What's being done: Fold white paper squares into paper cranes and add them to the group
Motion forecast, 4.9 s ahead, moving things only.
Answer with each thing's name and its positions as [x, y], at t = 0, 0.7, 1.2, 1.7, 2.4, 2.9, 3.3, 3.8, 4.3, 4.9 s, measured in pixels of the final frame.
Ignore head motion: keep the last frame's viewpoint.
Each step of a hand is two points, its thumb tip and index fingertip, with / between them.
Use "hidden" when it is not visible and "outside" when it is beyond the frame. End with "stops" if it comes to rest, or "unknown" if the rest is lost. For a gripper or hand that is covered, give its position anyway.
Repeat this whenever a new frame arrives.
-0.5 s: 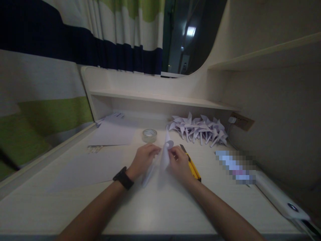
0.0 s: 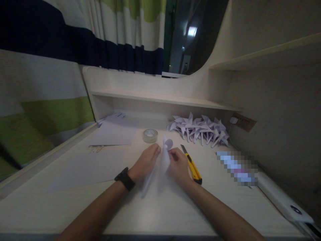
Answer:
white paper pinwheel: [164, 158] [164, 160] [166, 161] [169, 159] [168, 158] [169, 158] [170, 159] [169, 158] [172, 158] [169, 158]
left hand: [160, 149]/[159, 156] [161, 151]/[158, 158] [161, 151]/[158, 158] [161, 153]/[160, 158] [162, 154]/[161, 159] [162, 153]/[160, 158] [162, 154]/[160, 159] [158, 155]/[161, 157] [162, 157]/[161, 161] [162, 153]/[159, 159]
right hand: [170, 153]/[168, 157] [169, 154]/[167, 157] [169, 154]/[167, 159] [170, 155]/[168, 156] [170, 155]/[168, 157] [170, 155]/[167, 156] [172, 154]/[168, 158] [170, 155]/[167, 156] [170, 160]/[171, 157] [170, 156]/[168, 159]

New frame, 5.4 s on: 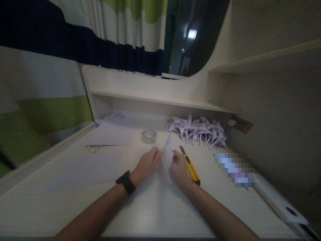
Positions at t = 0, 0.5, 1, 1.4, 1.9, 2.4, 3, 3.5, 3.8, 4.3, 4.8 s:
white paper pinwheel: [167, 159] [164, 161] [167, 159] [166, 156] [169, 157] [172, 150] [165, 137] [166, 137] [161, 136] [161, 135] [155, 133]
left hand: [160, 152]/[158, 159] [160, 155]/[157, 161] [160, 154]/[158, 159] [159, 151]/[158, 159] [166, 158]/[165, 159] [166, 162]/[166, 166] [159, 150]/[159, 158] [162, 155]/[163, 154] [160, 156]/[161, 156] [160, 151]/[162, 151] [156, 155]/[159, 152]
right hand: [169, 159]/[166, 158] [168, 159]/[166, 161] [170, 158]/[166, 160] [170, 156]/[167, 157] [172, 153]/[170, 155] [176, 147]/[175, 150] [177, 148]/[175, 143] [162, 160]/[158, 151] [166, 156]/[163, 151] [170, 154]/[168, 143] [161, 160]/[161, 160]

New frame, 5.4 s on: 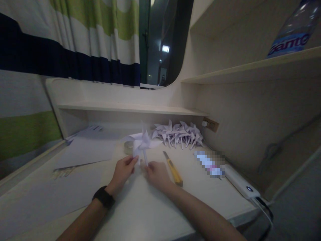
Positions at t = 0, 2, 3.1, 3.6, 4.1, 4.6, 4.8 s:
white paper pinwheel: [143, 144] hidden [158, 131] stops
white paper square: [48, 203] [48, 203] [48, 203] [48, 203] [50, 213] [123, 171] [135, 171]
left hand: [141, 157]/[139, 162] [149, 179]/[151, 182] [140, 176]/[137, 172] unknown

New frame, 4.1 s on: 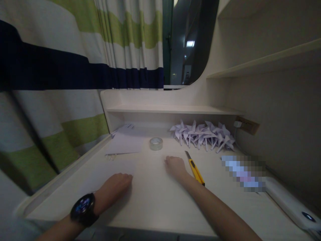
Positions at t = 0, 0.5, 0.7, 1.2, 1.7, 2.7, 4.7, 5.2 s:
white paper square: [104, 183] [148, 164] [159, 166] [164, 169] [162, 169] [165, 170] [167, 166] [167, 175]
left hand: [129, 183]/[131, 185] [139, 149]/[139, 154] [147, 143]/[147, 146] [149, 151]/[148, 156] [148, 153]/[147, 154] [147, 154]/[148, 155] unknown
right hand: [167, 162]/[167, 162] [171, 148]/[159, 156] [178, 145]/[165, 156] [168, 160]/[167, 161] [168, 161]/[167, 161] [171, 161]/[168, 154] [175, 163]/[170, 156] [174, 164]/[168, 157]

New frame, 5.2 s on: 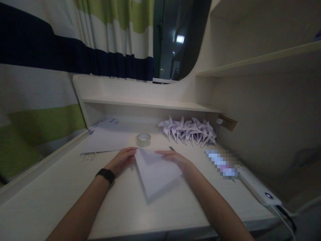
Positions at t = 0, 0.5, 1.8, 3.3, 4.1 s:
left hand: [140, 152]/[140, 151] [143, 150]/[140, 156] [155, 159]/[157, 150] [153, 156]/[156, 150] [155, 159]/[160, 154]
right hand: [163, 160]/[156, 153] [159, 159]/[152, 154] [158, 151]/[158, 148] [159, 154]/[159, 151] [162, 148]/[164, 151]

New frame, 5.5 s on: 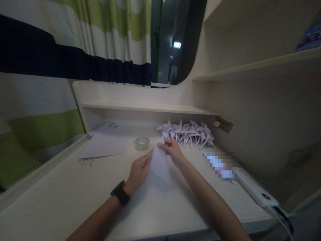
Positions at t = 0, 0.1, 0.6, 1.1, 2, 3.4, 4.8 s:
white paper square: [160, 167] [159, 165] [155, 162] [155, 162] [154, 163] [153, 165] [148, 178]
left hand: [151, 158]/[154, 150] [150, 157]/[152, 148] [144, 157]/[146, 147] [144, 159]/[147, 149] [143, 156]/[145, 147] [143, 154]/[143, 145] [146, 151]/[145, 154]
right hand: [157, 144]/[159, 146] [156, 140]/[158, 142] [149, 133]/[151, 136] [152, 132]/[153, 136] [150, 135]/[152, 138] [151, 140]/[153, 145] [149, 163]/[149, 164]

